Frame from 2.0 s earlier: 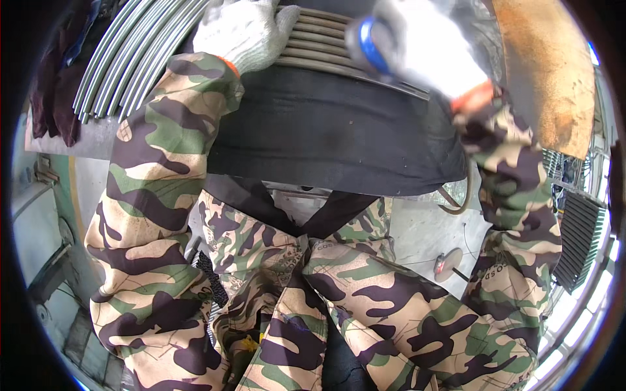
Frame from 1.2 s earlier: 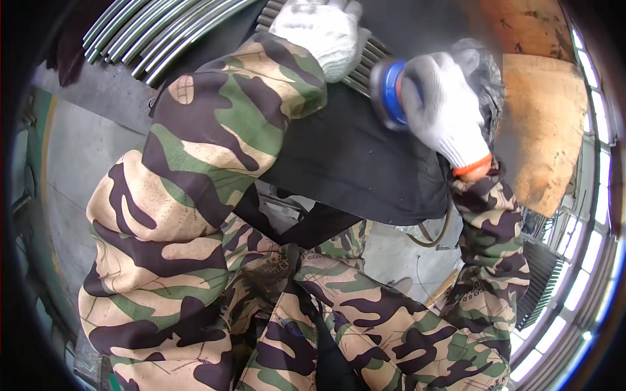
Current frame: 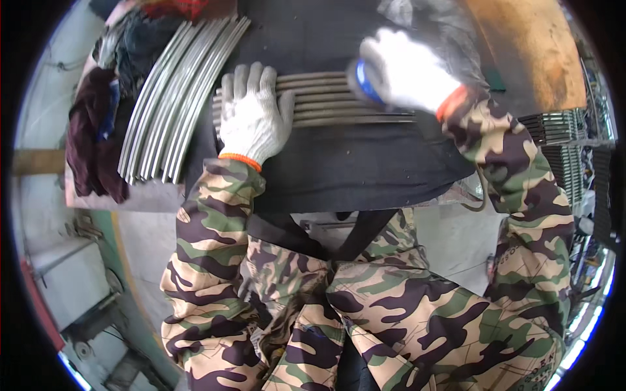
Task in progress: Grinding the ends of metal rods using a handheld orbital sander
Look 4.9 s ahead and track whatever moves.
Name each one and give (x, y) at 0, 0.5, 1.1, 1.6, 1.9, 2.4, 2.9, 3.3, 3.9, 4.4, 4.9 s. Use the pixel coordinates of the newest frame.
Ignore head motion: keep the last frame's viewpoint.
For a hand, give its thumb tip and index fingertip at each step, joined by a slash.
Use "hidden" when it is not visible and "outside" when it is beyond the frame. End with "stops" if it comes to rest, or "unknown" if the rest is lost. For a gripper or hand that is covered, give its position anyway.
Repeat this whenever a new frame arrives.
blue handheld orbital sander: (371, 80) (382, 90) (355, 90) (343, 99) (343, 104) (328, 92) (326, 113) (332, 106) (306, 110) (312, 100) (307, 110)
row of dull metal rods: (315, 99) (313, 100) (312, 104) (307, 112) (305, 115) (300, 113) (298, 113) (309, 112) (296, 115) (299, 115) (289, 111)
left hand: (286, 94)/(274, 71) (281, 93)/(266, 63) (285, 103)/(271, 73) (277, 110)/(262, 76) (277, 113)/(261, 82) (271, 109)/(255, 82) (266, 103)/(252, 78) (281, 107)/(269, 76) (265, 109)/(255, 80) (270, 108)/(262, 78) (257, 98)/(246, 78)
right hand: (369, 68)/(369, 54) (388, 82)/(383, 66) (360, 84)/(352, 69) (346, 92)/(339, 75) (347, 94)/(342, 82) (331, 83)/(324, 68) (330, 104)/(322, 88) (334, 94)/(329, 81) (306, 96)/(302, 82) (311, 90)/(310, 77) (307, 100)/(301, 83)

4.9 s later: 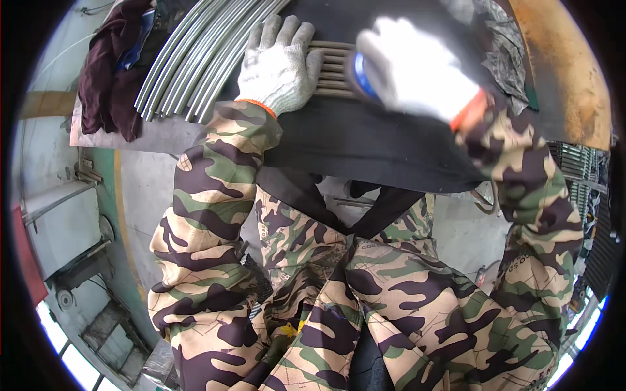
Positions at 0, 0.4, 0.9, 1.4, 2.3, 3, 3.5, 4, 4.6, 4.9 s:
blue handheld orbital sander: (368, 74) (363, 83) (362, 41) (365, 83) (380, 70) (429, 100) (433, 85) (440, 82) (393, 63) (384, 56)
row of dull metal rods: (344, 71) (346, 69) (333, 73) (352, 76) (336, 73) (358, 76) (364, 80) (370, 83) (354, 78) (356, 76)
left hand: (314, 50)/(306, 27) (317, 48)/(310, 22) (292, 57)/(286, 27) (318, 60)/(317, 30) (284, 57)/(279, 28) (304, 60)/(301, 32) (318, 63)/(312, 28) (322, 63)/(317, 32) (312, 62)/(306, 28) (317, 60)/(304, 27)
right hand: (371, 65)/(367, 46) (366, 71)/(363, 53) (361, 31)/(369, 26) (369, 69)/(366, 58) (382, 60)/(380, 44) (435, 92)/(433, 75) (439, 86)/(437, 68) (447, 76)/(444, 60) (397, 50)/(396, 39) (386, 42)/(387, 34)

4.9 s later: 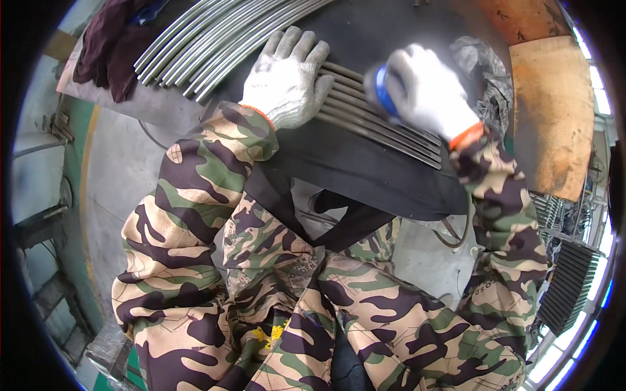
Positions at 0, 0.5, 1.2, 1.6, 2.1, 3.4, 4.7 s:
blue handheld orbital sander: (387, 90) (388, 104) (374, 117) (380, 105) (390, 82) (389, 81) (404, 94)
left hand: (326, 77)/(324, 43) (336, 78)/(333, 46) (333, 72)/(331, 42) (332, 76)/(331, 45) (329, 75)/(327, 44) (326, 59)/(327, 31) (334, 74)/(334, 44)
right hand: (393, 78)/(397, 71) (393, 94)/(395, 85) (380, 110)/(380, 96) (386, 98)/(387, 82) (394, 70)/(397, 59) (393, 70)/(397, 62) (409, 83)/(417, 78)

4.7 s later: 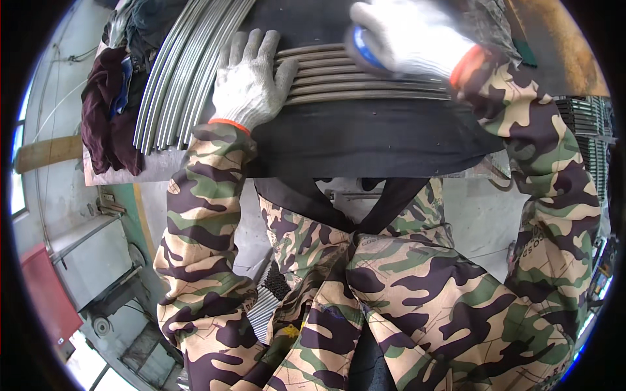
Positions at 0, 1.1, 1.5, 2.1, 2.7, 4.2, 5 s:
blue handheld orbital sander: (368, 46) (413, 80) (387, 67) (351, 77) (379, 60) (331, 61) (393, 66)
row of dull metal rods: (329, 72) (342, 72) (333, 68) (313, 77) (321, 71) (324, 65) (331, 61)
left hand: (294, 64)/(277, 37) (297, 53)/(281, 27) (287, 58)/(276, 25) (269, 67)/(253, 39) (274, 60)/(261, 31) (282, 42)/(258, 20) (282, 34)/(260, 15)
right hand: (365, 32)/(373, 22) (421, 76)/(414, 58) (394, 60)/(384, 40) (357, 68)/(352, 52) (386, 47)/(376, 32) (331, 41)/(325, 34) (398, 50)/(395, 45)

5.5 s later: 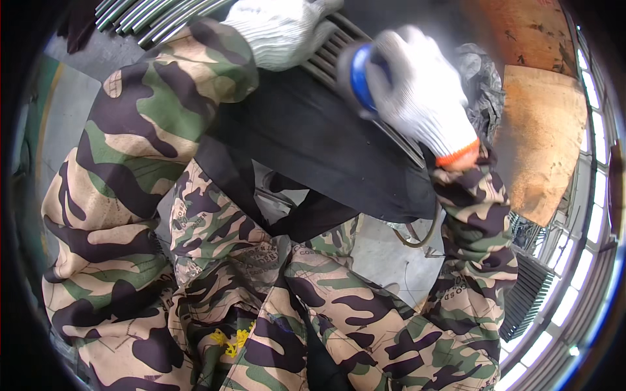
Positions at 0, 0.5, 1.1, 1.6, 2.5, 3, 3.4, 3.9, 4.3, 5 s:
blue handheld orbital sander: (365, 77) (357, 74) (360, 73) (391, 104) (368, 89) (369, 78) (421, 141) (390, 113) (365, 88) (370, 95)
row of dull metal rods: (342, 59) (342, 53) (346, 50) (347, 63) (340, 59) (342, 58) (348, 75) (348, 81) (345, 79) (352, 89)
left hand: (324, 25)/outside (339, 10)/outside (341, 7)/outside (333, 14)/outside (326, 20)/outside (324, 23)/outside (315, 21)/(327, 0) (313, 35)/(325, 8) (306, 37)/(324, 8) (314, 50)/(334, 21)
right hand: (379, 64)/(381, 55) (372, 63)/(374, 51) (375, 63)/(376, 50) (408, 95)/(408, 90) (385, 76)/(387, 70) (380, 69)/(384, 58) (423, 139)/(428, 127) (398, 111)/(402, 96) (374, 84)/(378, 70) (376, 92)/(382, 76)

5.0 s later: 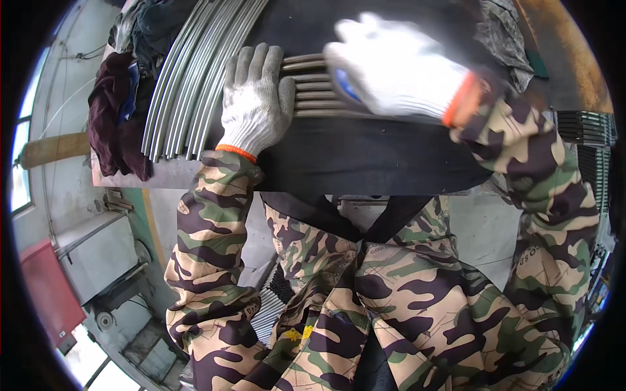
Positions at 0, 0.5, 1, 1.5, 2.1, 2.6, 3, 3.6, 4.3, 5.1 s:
blue handheld orbital sander: (349, 83) (379, 93) (378, 94) (357, 91) (322, 80) (345, 73) (421, 75) (384, 83) (400, 77) (347, 102)
row of dull metal rods: (342, 84) (325, 85) (331, 81) (321, 79) (317, 86) (333, 87) (334, 90) (327, 94) (324, 100) (320, 95)
left hand: (286, 80)/(278, 48) (268, 79)/(258, 55) (279, 65)/(271, 47) (262, 66)/(256, 46) (257, 80)/(249, 57) (269, 78)/(268, 56) (263, 87)/(252, 55) (267, 85)/(259, 53) (266, 99)/(257, 65) (270, 90)/(258, 58)
right hand: (350, 78)/(347, 59) (386, 89)/(383, 73) (378, 88)/(375, 76) (362, 81)/(357, 67) (326, 65)/(320, 51) (349, 60)/(343, 49) (433, 67)/(418, 49) (390, 73)/(385, 57) (412, 70)/(399, 52) (363, 93)/(356, 75)

